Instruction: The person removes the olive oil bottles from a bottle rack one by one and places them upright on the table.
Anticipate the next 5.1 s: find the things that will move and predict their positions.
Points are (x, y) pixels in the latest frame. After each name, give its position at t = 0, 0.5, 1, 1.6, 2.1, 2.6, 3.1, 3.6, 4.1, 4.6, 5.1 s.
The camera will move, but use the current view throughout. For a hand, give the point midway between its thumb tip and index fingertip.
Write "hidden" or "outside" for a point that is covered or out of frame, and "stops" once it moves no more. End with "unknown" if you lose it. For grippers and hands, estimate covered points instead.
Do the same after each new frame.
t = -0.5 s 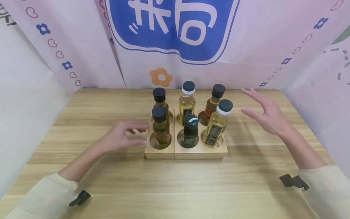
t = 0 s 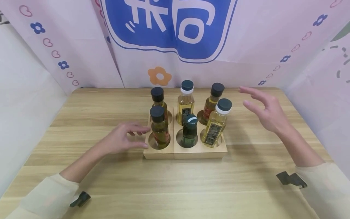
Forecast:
right hand: (235, 94) (232, 93) (229, 95) (227, 97) (224, 104) (221, 106) (218, 107) (220, 107) (219, 107) (222, 103) (225, 98)

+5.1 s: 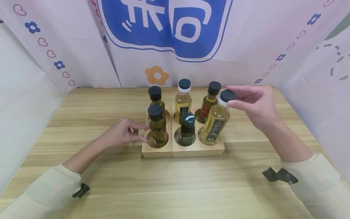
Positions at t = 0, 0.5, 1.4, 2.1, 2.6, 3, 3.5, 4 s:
clear oil bottle with white collar: (217, 118) (219, 116) (225, 112) (231, 109) (239, 106) (243, 104) (243, 101) (241, 99)
right hand: (222, 96) (225, 93) (234, 85) (242, 81) (250, 78) (255, 75) stops

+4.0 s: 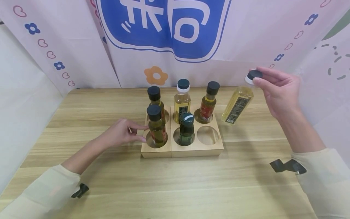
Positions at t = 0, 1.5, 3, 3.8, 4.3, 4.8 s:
clear oil bottle with white collar: (240, 99) (234, 93) (230, 88) stops
right hand: (251, 74) (240, 70) (234, 66) (233, 67) (236, 64) (232, 62)

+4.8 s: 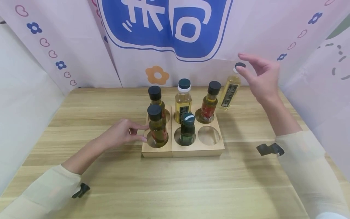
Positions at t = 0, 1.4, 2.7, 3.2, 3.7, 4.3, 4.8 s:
red-label oil bottle with black cap: (209, 102) (209, 102) (211, 99) (213, 96) (215, 92) (215, 88) (215, 84)
right hand: (233, 61) (208, 86) (213, 81) (216, 77) (219, 72) (221, 65) (221, 61)

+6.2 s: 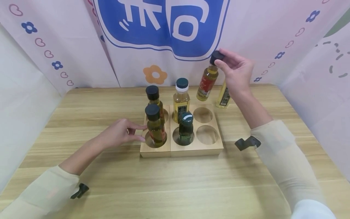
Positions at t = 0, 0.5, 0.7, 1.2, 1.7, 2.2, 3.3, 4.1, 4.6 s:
red-label oil bottle with black cap: (209, 77) (207, 81) (206, 82) (205, 84) stops
right hand: (212, 56) (207, 61) (207, 63) (204, 67) (202, 68) (203, 68) (208, 72) (197, 93) (190, 111)

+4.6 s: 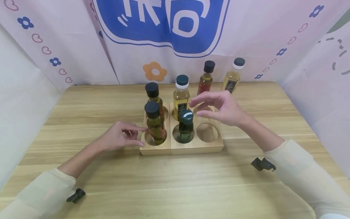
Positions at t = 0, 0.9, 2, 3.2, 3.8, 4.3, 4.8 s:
dark green oil bottle: (186, 126) (186, 127) (187, 125) (198, 108) (206, 103) (208, 99) (208, 96)
right hand: (190, 108) (183, 117) (183, 114) (198, 91) (206, 85) (209, 80) (208, 79)

